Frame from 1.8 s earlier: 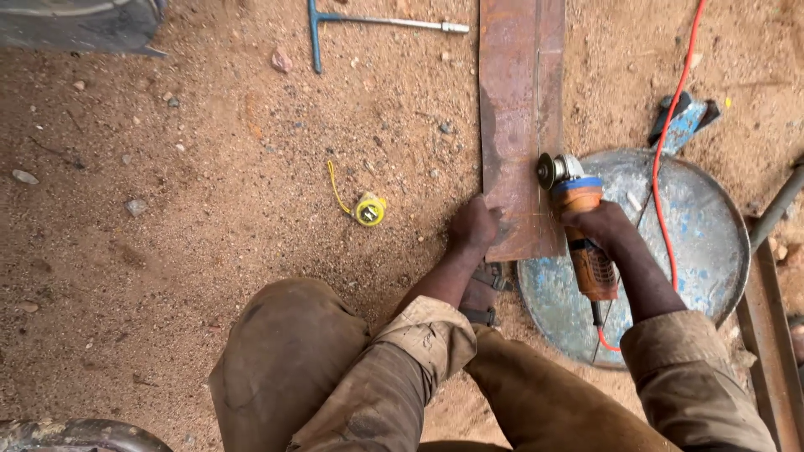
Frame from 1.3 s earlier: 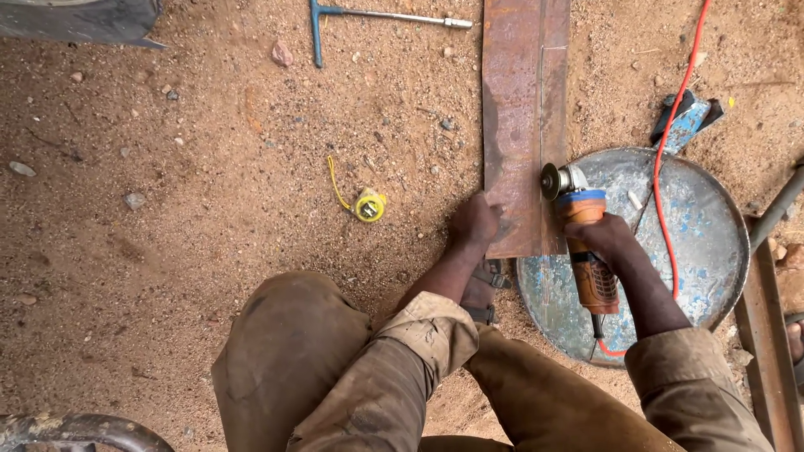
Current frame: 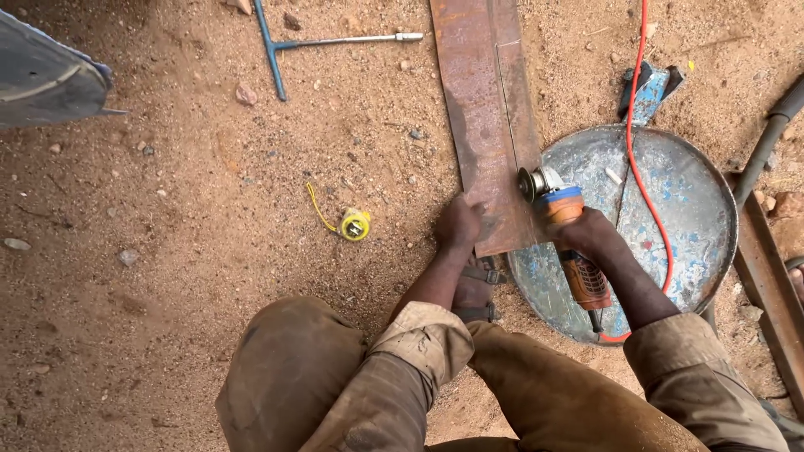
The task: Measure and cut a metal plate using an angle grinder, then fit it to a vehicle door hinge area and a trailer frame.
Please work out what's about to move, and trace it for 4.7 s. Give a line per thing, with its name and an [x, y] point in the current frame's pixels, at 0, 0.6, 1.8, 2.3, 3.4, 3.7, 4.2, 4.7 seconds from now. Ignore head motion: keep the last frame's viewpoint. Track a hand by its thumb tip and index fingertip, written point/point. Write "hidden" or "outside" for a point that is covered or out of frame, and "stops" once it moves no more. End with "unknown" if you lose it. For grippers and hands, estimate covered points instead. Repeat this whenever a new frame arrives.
orange corded angle grinder: [569, 234] [583, 268] [624, 213] [571, 209] [548, 196] [541, 194] [530, 189] [529, 188]
long wide rusty metal plate: [484, 107] [492, 107] [520, 115] [606, 84] stops
left hand: [483, 205]/[463, 198] [488, 207]/[465, 197] [523, 310]/[508, 319] [581, 272]/[542, 211] [516, 244]/[519, 183] [511, 240]/[514, 181] [492, 229]/[489, 190] [492, 227]/[486, 191]
right hand: [553, 235]/[568, 236] [570, 266]/[573, 262] [620, 201]/[608, 202] [566, 194]/[547, 199] [549, 181]/[527, 189] [537, 177]/[518, 185] [531, 176]/[513, 185] [527, 173]/[508, 185]

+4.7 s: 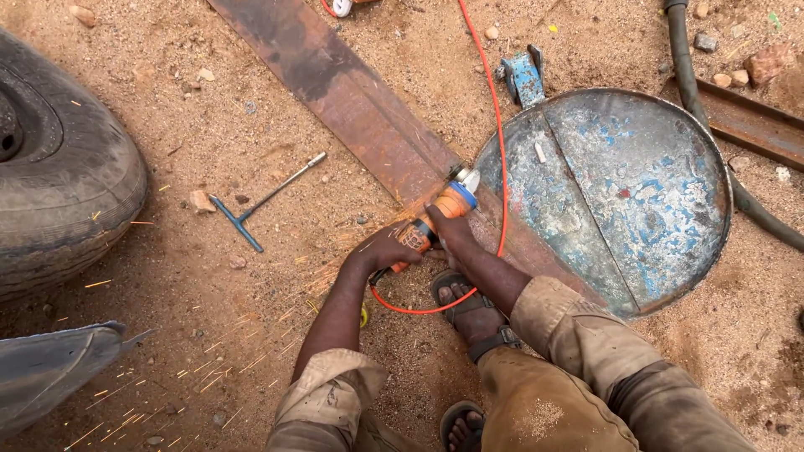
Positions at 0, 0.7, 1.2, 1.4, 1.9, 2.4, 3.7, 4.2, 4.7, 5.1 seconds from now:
orange corded angle grinder: [440, 215] [438, 213] [442, 212] [442, 213] [441, 213] [441, 215] [528, 242] [598, 215] [633, 198] [655, 212]
narrow rusty metal strip: hidden hidden hidden hidden hidden hidden [488, 271] [488, 271] [488, 271] [456, 278]
left hand: [416, 264]/[412, 236] [414, 260]/[407, 251] [416, 257]/[414, 249] [414, 259]/[413, 243] [413, 255]/[418, 229] [409, 257]/[417, 226] [533, 332]/[510, 259] [536, 326]/[528, 295] [419, 293]/[416, 275] [410, 310]/[404, 277]
right hand: [427, 206]/[430, 220] [427, 204]/[433, 218] [429, 202]/[435, 217] [429, 202]/[436, 217] [431, 200]/[437, 214] [430, 199]/[436, 213] [536, 233]/[508, 234] [580, 229]/[604, 204] [627, 212]/[654, 174] [510, 236]/[513, 215]

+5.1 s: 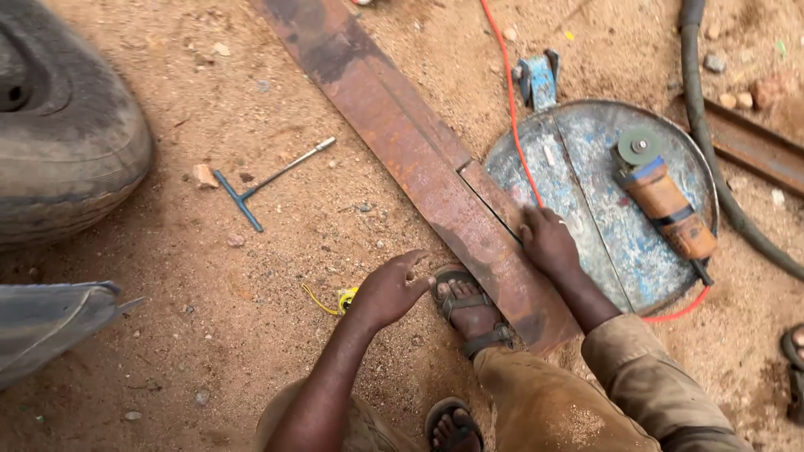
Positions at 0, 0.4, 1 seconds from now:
narrow rusty metal strip: [515, 217] [433, 231] outside
left hand: [431, 279]/[425, 250] [361, 268]/[351, 228] [139, 394]/[88, 352]
right hand: [523, 227]/[527, 207] [530, 198]/[534, 192] [223, 271]/[206, 265]

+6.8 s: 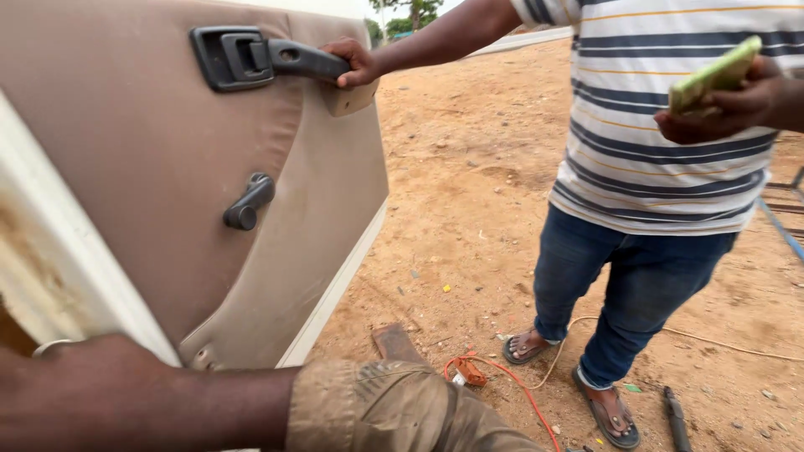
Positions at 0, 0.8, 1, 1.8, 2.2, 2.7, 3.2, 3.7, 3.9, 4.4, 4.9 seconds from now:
narrow rusty metal strip: hidden [130, 324] [136, 318] [137, 332] [132, 364] [162, 326] [168, 285] [174, 286] [177, 281] [183, 279] [179, 291]
left hand: [241, 190]/[231, 178] [112, 338]/[90, 333] [112, 335]/[87, 329] [102, 356]/[79, 361] [102, 354]/[80, 359] [111, 339]/[96, 342] [137, 305]/[118, 303] [147, 308]/[133, 300] [152, 306]/[137, 298] [155, 303]/[140, 303] [153, 308]/[136, 310]
right hand: [31, 415]/[17, 394] outside/[215, 395] outside/[214, 407] outside/[216, 426] outside outside/[273, 435] [283, 414]/[273, 425] [286, 411]/[278, 422] [288, 411]/[280, 419] [289, 408]/[280, 419] [290, 399]/[285, 418]

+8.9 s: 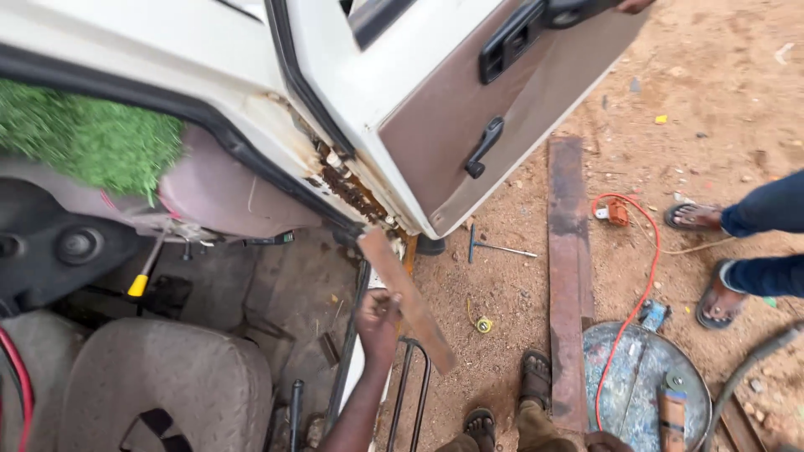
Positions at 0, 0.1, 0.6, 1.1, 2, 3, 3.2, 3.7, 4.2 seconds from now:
narrow rusty metal strip: [407, 299] [448, 311] [655, 432] outside outside outside outside outside outside
left hand: [398, 296]/[394, 297] [438, 301]/[433, 301] [656, 436]/[644, 427] outside outside outside outside outside outside
right hand: [593, 440]/[586, 435] [610, 433]/[612, 435] outside outside outside outside outside outside outside

